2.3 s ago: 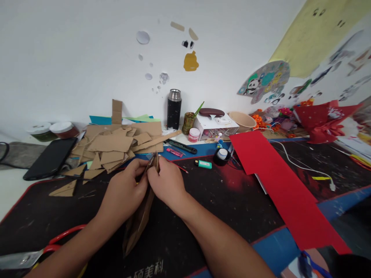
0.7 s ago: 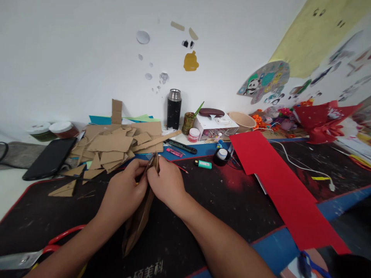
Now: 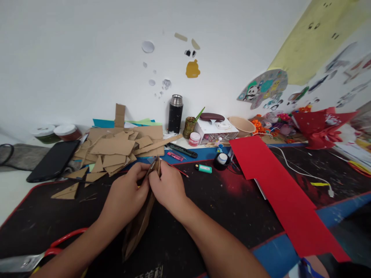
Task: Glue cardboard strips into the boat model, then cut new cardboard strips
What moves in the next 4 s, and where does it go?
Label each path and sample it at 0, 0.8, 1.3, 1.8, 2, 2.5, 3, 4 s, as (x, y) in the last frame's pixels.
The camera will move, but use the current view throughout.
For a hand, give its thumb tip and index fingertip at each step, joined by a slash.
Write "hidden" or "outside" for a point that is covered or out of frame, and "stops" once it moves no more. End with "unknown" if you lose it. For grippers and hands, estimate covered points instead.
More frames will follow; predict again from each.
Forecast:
brown cardboard boat model: (142, 212) (142, 207) (142, 203) (144, 201) (144, 201) (141, 202) (137, 202) (137, 199)
left hand: (150, 175)/(153, 171) (150, 172)/(154, 171) (150, 172)/(155, 171) (151, 171)/(154, 171) (151, 171)/(155, 171) (150, 171)/(154, 170) (149, 169)/(152, 167) (148, 167)/(152, 166)

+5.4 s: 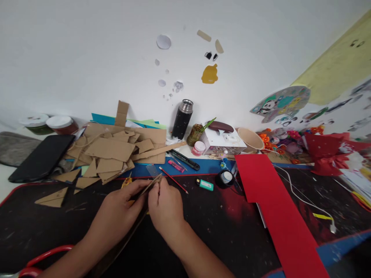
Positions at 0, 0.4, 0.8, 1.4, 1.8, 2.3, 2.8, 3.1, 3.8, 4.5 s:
brown cardboard boat model: (134, 225) (136, 224) (135, 225) (131, 235) (127, 242) (146, 216) (146, 215) (147, 215) (148, 214) (132, 236)
left hand: (148, 192)/(156, 185) (148, 192)/(155, 187) (148, 192)/(155, 187) (148, 196)/(156, 188) (146, 197)/(156, 188) (139, 200)/(155, 187) (137, 201)/(156, 186) (138, 200)/(156, 186) (139, 201)/(155, 186) (144, 197)/(156, 186)

